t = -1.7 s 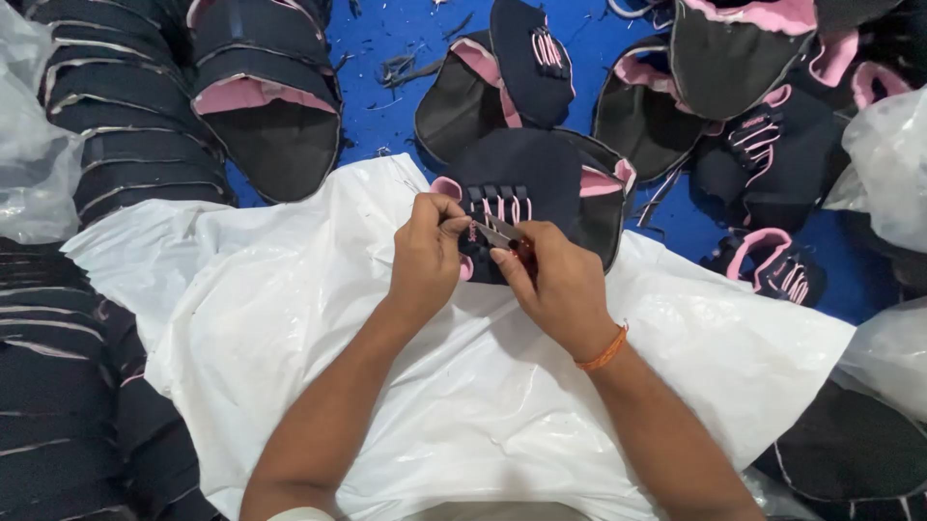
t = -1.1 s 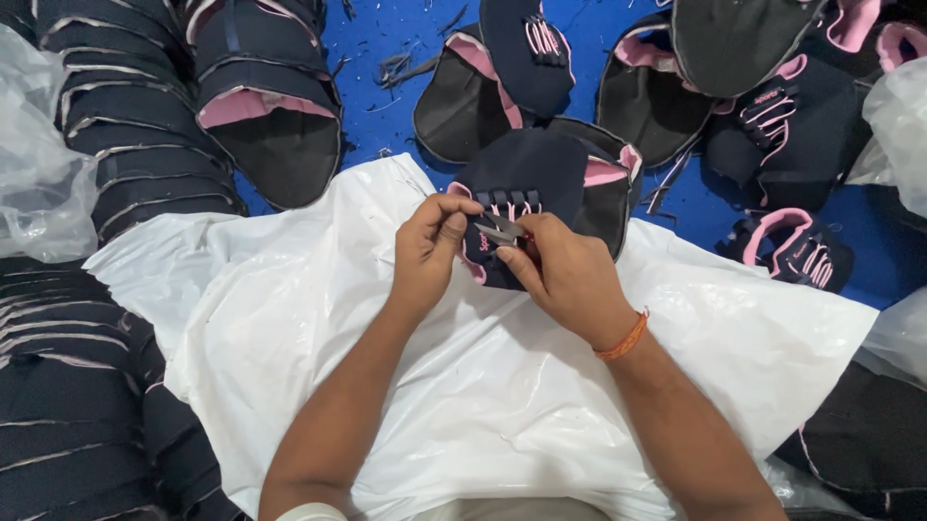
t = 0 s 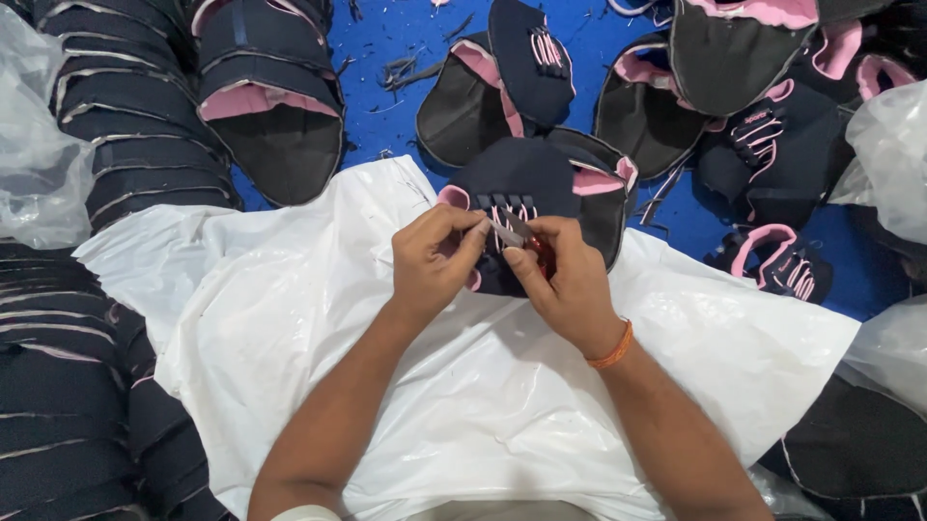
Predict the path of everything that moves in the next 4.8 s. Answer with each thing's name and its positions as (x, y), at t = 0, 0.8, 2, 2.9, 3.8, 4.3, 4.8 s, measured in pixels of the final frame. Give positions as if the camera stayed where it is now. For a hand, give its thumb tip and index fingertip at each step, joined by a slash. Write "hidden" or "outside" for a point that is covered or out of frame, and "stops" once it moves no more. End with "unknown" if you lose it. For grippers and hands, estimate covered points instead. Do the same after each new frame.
navy shoe upper with pink lining: (514, 203) (523, 218) (520, 222) (523, 218) (521, 194) (466, 240) (522, 227)
left hand: (482, 225)/(480, 218) (468, 210)/(464, 212) (470, 219)/(465, 208) (466, 212)/(475, 205) unknown
right hand: (509, 252)/(534, 227) (502, 254)/(520, 230) (508, 261)/(531, 232) (567, 219)/(570, 206) (502, 250)/(500, 229) (507, 240)/(513, 220) (522, 249)/(540, 218)

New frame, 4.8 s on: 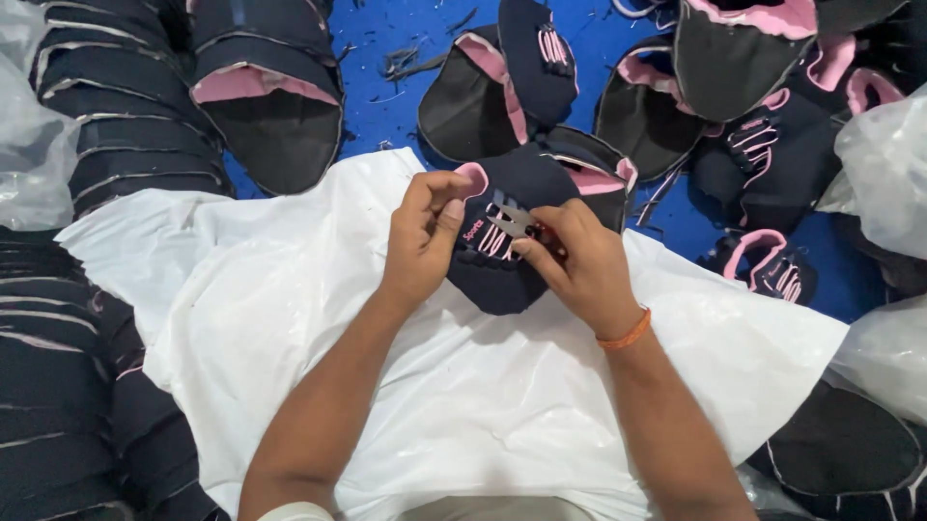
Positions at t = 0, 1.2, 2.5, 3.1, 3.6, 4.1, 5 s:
red-handled thread snips: (521, 224) (522, 236) (569, 229) (526, 239) (528, 238) (526, 234) (590, 202)
navy shoe upper with pink lining: (514, 224) (507, 244) (511, 255) (499, 260) (501, 263) (498, 261) (482, 173)
left hand: (459, 201)/(464, 185) (476, 210)/(483, 197) (499, 236)/(496, 215) (479, 207)/(491, 178) (482, 213)/(496, 181) (480, 211)/(494, 182) (439, 180)/(436, 158)
right hand: (515, 246)/(533, 216) (522, 249)/(535, 231) (549, 229)/(564, 219) (514, 261)/(540, 232) (522, 256)/(548, 229) (527, 249)/(547, 227) (553, 209)/(569, 203)

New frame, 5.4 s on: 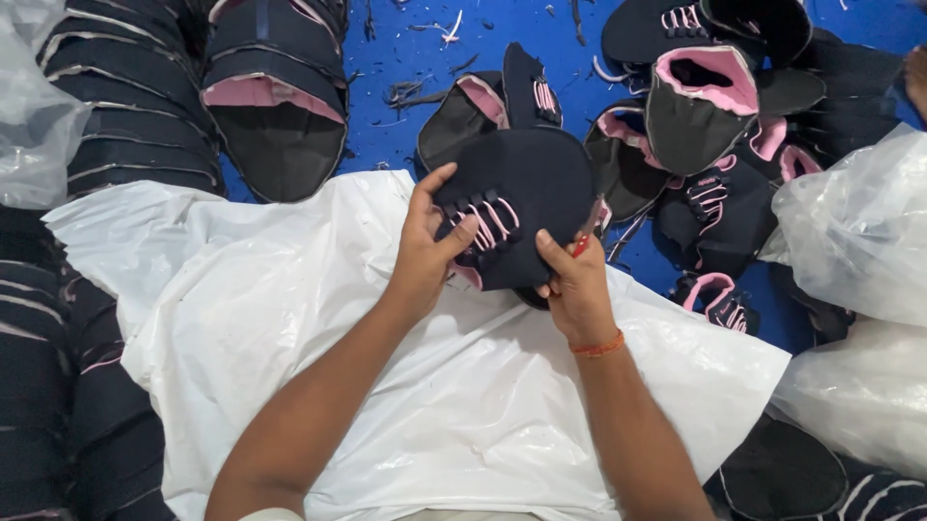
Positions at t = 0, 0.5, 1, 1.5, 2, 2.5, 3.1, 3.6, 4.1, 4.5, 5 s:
red-handled thread snips: (587, 236) (600, 219) (604, 218) (619, 211) (614, 244) (616, 263) (604, 244) (603, 245) (614, 237) (609, 212) (592, 219)
navy shoe upper with pink lining: (517, 207) (525, 203) (525, 198) (544, 191) (526, 229) (539, 267) (518, 261) (519, 263) (524, 256) (540, 240) (508, 207)
left hand: (475, 221)/(454, 168) (483, 243)/(469, 166) (491, 247)/(483, 189) (480, 249)/(492, 211) (477, 266)/(480, 266) (497, 300)/(482, 281) (490, 295)/(507, 250) (493, 276)/(512, 238) (495, 268)/(513, 247) (498, 287)/(525, 245) (454, 209)/(494, 200)
right hand: (538, 232)/(546, 231) (565, 217)/(573, 220) (574, 211)/(571, 210) (594, 207)/(593, 219) (577, 266)/(569, 209) (559, 286)/(565, 230) (559, 267)/(561, 214) (564, 250)/(563, 205) (580, 239)/(577, 195) (603, 218)/(573, 205) (577, 214)/(567, 229)

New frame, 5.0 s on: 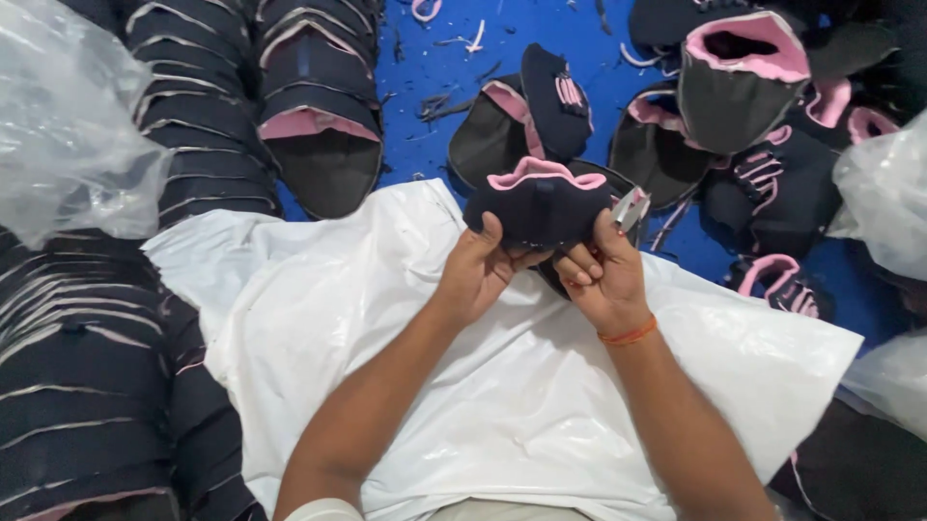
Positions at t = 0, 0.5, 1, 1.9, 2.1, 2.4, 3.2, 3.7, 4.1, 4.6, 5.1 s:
red-handled thread snips: (627, 213) (648, 221) (603, 226) (645, 227) (643, 230) (640, 226) hidden hidden (568, 208) (552, 223) (549, 235)
navy shoe upper with pink lining: (539, 207) (525, 196) (527, 203) (542, 235) (543, 235) (543, 234) (73, 511) outside outside outside (41, 417)
nested stack of navy shoe uppers: (84, 369) (84, 369) (84, 369) (84, 369) (84, 369) (84, 369) (84, 369) (84, 369) outside outside outside
left hand: (484, 213)/(525, 201) (496, 222)/(528, 207) (486, 215)/(516, 213) (510, 260)/(499, 194) (509, 259)/(498, 192) (505, 252)/(489, 187) outside outside outside (65, 477)/(53, 416) (60, 335)/(81, 317)
right hand: (612, 209)/(602, 225) (610, 207)/(606, 219) (577, 215)/(584, 193) (579, 234)/(594, 194) (582, 236)/(596, 196) (580, 234)/(591, 201) (575, 174)/(568, 186) (566, 191)/(563, 193) (549, 212)/(558, 216) (537, 231)/(546, 228) (538, 242)/(551, 237)

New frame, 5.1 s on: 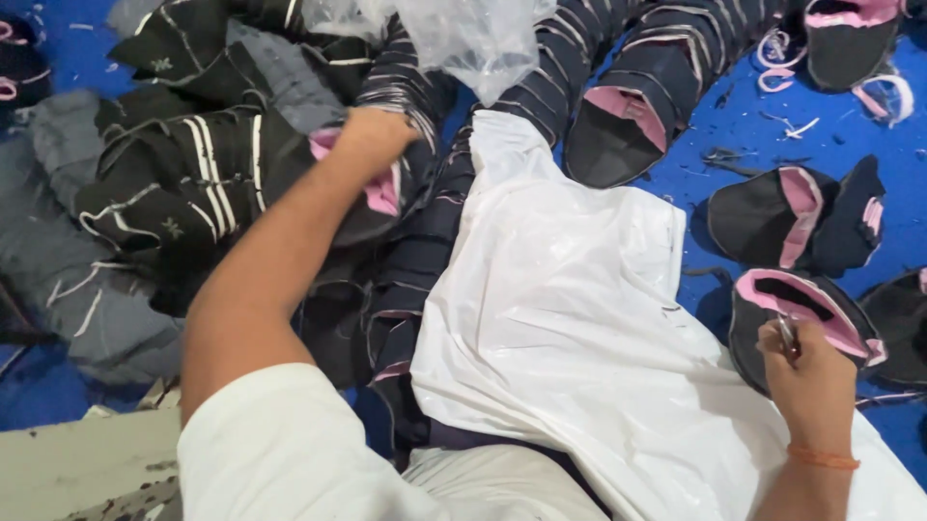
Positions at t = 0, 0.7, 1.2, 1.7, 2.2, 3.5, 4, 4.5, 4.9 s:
red-handled thread snips: (788, 336) (774, 351) (770, 355) (848, 364) outside hidden hidden hidden (872, 323)
navy shoe upper with pink lining: (355, 181) (343, 182) (352, 209) (368, 202) stops
navy shoe upper with pink lining: (797, 321) (797, 321) (797, 321) (797, 321) (816, 335) (815, 302) (698, 263) hidden hidden
nested stack of navy shoe uppers: (398, 94) (404, 103) (403, 106) (397, 125) stops
left hand: (399, 145)/(412, 144) (393, 135)/(405, 116) (394, 155)/(400, 124) (387, 144)/(401, 109) (745, 305)/(782, 302) (781, 296)/(818, 291) (675, 231)/(677, 231) (408, 31)/(379, 11) (673, 297)/(695, 278)
right hand: (772, 333)/(786, 340) (763, 349)/(776, 343) (754, 353)/(767, 347) (841, 351)/(840, 345) (918, 352)/(906, 349) (877, 375)/(890, 338) (917, 294)/(897, 290) unknown

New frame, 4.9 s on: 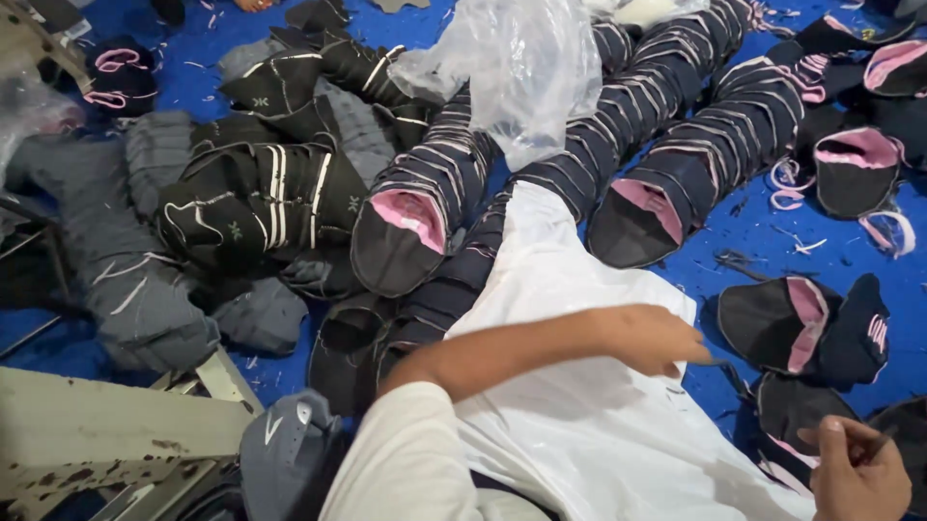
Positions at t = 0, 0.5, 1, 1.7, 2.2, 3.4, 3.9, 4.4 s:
red-handled thread snips: (865, 453) (881, 477) (901, 508) (925, 495) outside hidden hidden (857, 511)
navy shoe upper with pink lining: (775, 323) (775, 323) (775, 323) (803, 312) (806, 424) (810, 420) (807, 423) (765, 431)
navy shoe upper with pink laces: (857, 333) (857, 333) (857, 333) (904, 303) (912, 335) stops
small olive fabric scrap: hidden hidden hidden hidden hidden (816, 440) (813, 429) (742, 360)
left hand: (672, 378)/(696, 365) (688, 419)/(703, 415) (742, 392)/(768, 366) (798, 368)/(800, 353) (786, 480)/(800, 449) (741, 426)/(769, 411) (780, 413)/(811, 392) (756, 376)/(761, 369)
right hand: (829, 422)/(826, 435) (837, 436)/(837, 440) (889, 471)/(876, 470) (881, 455)/(881, 456) (884, 488)/(867, 503) (810, 491)/(866, 464) (771, 483)/(828, 458) (749, 487)/(814, 450)

